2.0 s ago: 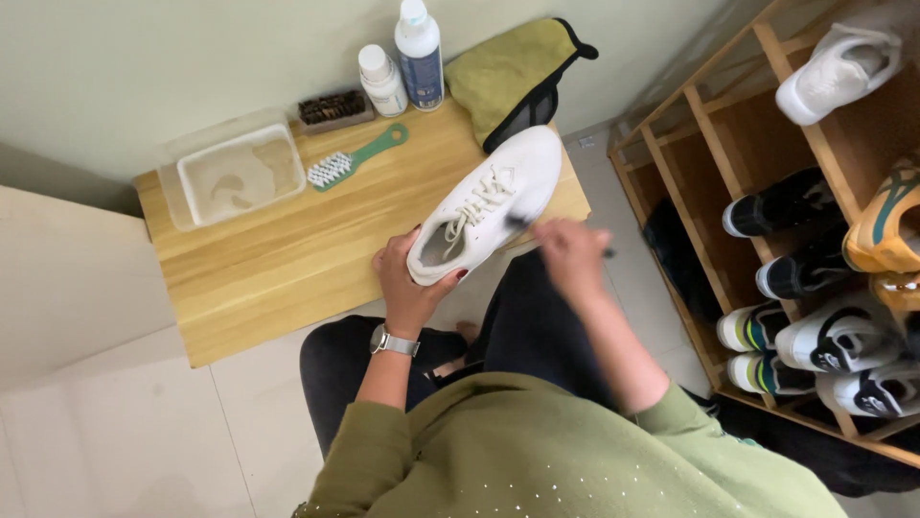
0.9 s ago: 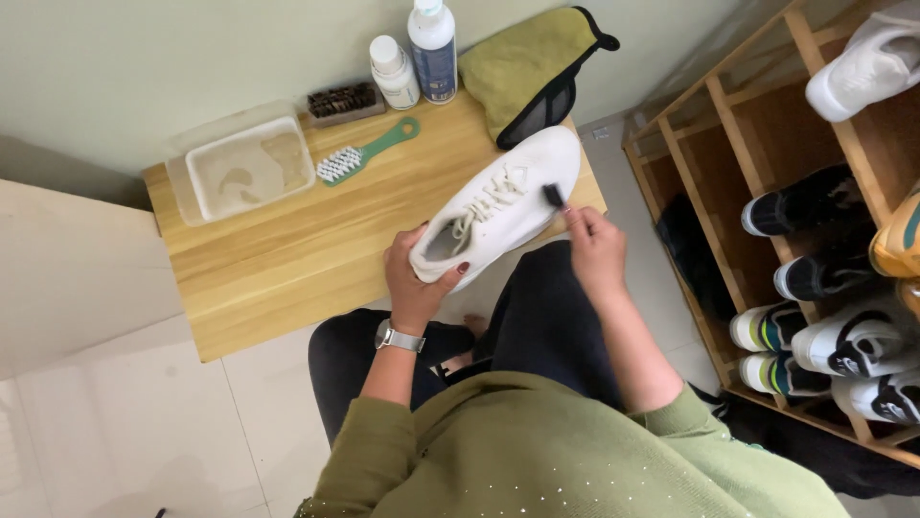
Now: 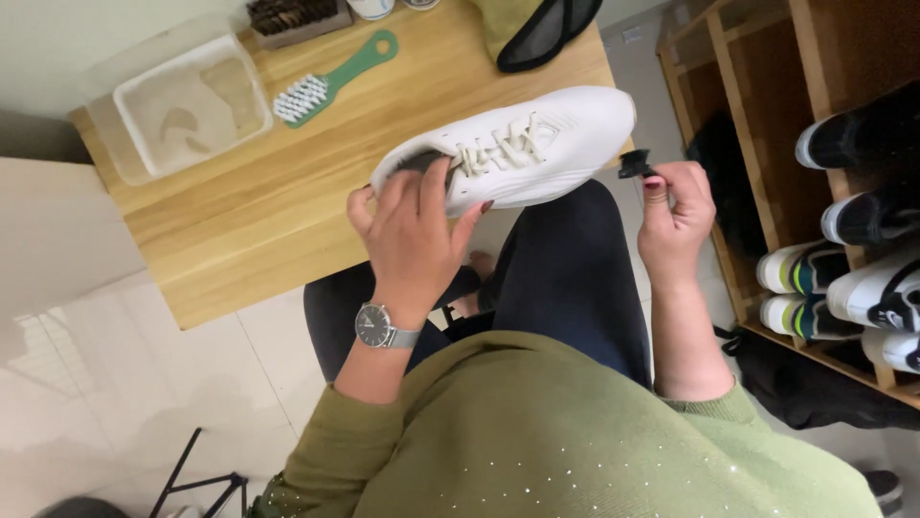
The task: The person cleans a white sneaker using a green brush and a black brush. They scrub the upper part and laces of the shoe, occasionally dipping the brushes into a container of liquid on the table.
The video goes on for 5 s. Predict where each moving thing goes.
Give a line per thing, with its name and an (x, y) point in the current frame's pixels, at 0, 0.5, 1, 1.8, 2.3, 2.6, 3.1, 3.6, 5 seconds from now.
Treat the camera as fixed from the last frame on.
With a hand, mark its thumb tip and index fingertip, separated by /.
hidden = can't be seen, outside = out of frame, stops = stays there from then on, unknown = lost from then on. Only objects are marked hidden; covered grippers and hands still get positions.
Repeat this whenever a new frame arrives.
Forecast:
white lace-up sneaker: (506, 148) (494, 146) (500, 146) (499, 139) (497, 149) (499, 143) (500, 140) (500, 140) (496, 132)
small black brush: (648, 171) (593, 162) (596, 163) (558, 172) (706, 129) (549, 192) (528, 206) (519, 210) (577, 155)
left hand: (484, 204)/(445, 163) (442, 169)/(449, 142) (461, 192)/(469, 135) (455, 190)/(467, 128) (457, 187)/(460, 127) (453, 195)/(466, 130) (456, 191)/(472, 127) (454, 189)/(477, 129) (454, 180)/(475, 121)
right hand: (656, 170)/(644, 177) (603, 164)/(600, 177) (605, 162)/(603, 181) (545, 167)/(563, 186) (726, 140)/(699, 163) (536, 193)/(555, 201) (508, 211)/(536, 219) (501, 215)/(520, 225) (572, 150)/(585, 177)

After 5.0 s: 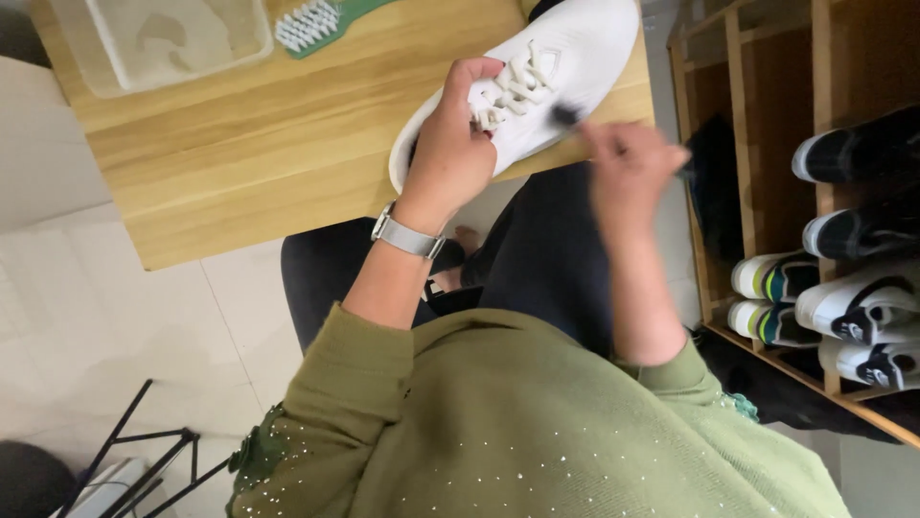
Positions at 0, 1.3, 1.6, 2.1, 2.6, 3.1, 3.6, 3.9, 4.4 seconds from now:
small black brush: (592, 131) (553, 150) (538, 163) (553, 148) (606, 130) (617, 116) (623, 106) (582, 129) (545, 171)
left hand: (468, 139)/(500, 75) (467, 138)/(499, 68) (470, 139)/(502, 69) (480, 131)/(501, 64) (484, 129)/(505, 66) (488, 132)/(508, 69) (489, 127)/(506, 69) (488, 132)/(512, 70) (502, 158)/(517, 109)
right hand: (588, 126)/(597, 155) (540, 146)/(562, 178) (514, 170)/(540, 180) (536, 151)/(561, 164) (597, 124)/(602, 139) (609, 110)/(623, 133) (612, 97)/(627, 127) (573, 120)/(578, 141) (519, 175)/(539, 177)

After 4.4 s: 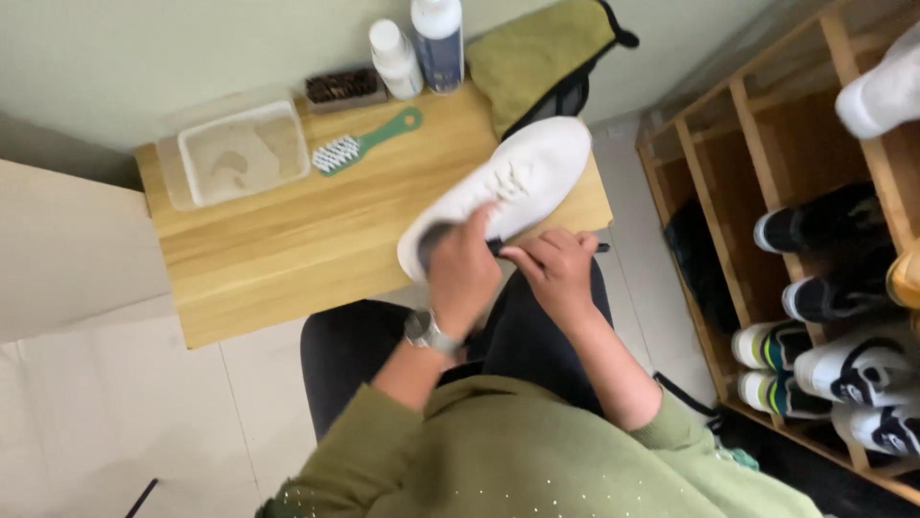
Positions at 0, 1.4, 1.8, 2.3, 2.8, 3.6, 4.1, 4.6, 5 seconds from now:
white lace-up sneaker: (499, 194) (472, 211) (468, 210) (468, 215) (442, 216) (447, 197) (468, 213) stops
small black brush: (523, 249) (560, 249) (512, 264) (524, 257) (567, 195) (309, 136) (307, 143) (299, 139) (305, 155)
left hand: (483, 239)/(492, 202) (450, 246)/(420, 203) (451, 301)/(403, 261) (433, 299)/(427, 264) (387, 286)/(408, 256) (431, 272)/(430, 253) (447, 273)/(440, 255) (445, 264)/(438, 255) (442, 257)/(439, 242)
right hand: (502, 253)/(519, 254) (552, 244)/(562, 252) (507, 270)/(514, 266) (522, 258)/(525, 262) (575, 193)/(576, 202) (331, 129)/(339, 134) (323, 134)/(337, 141) (311, 129)/(318, 129) (321, 147)/(321, 143)

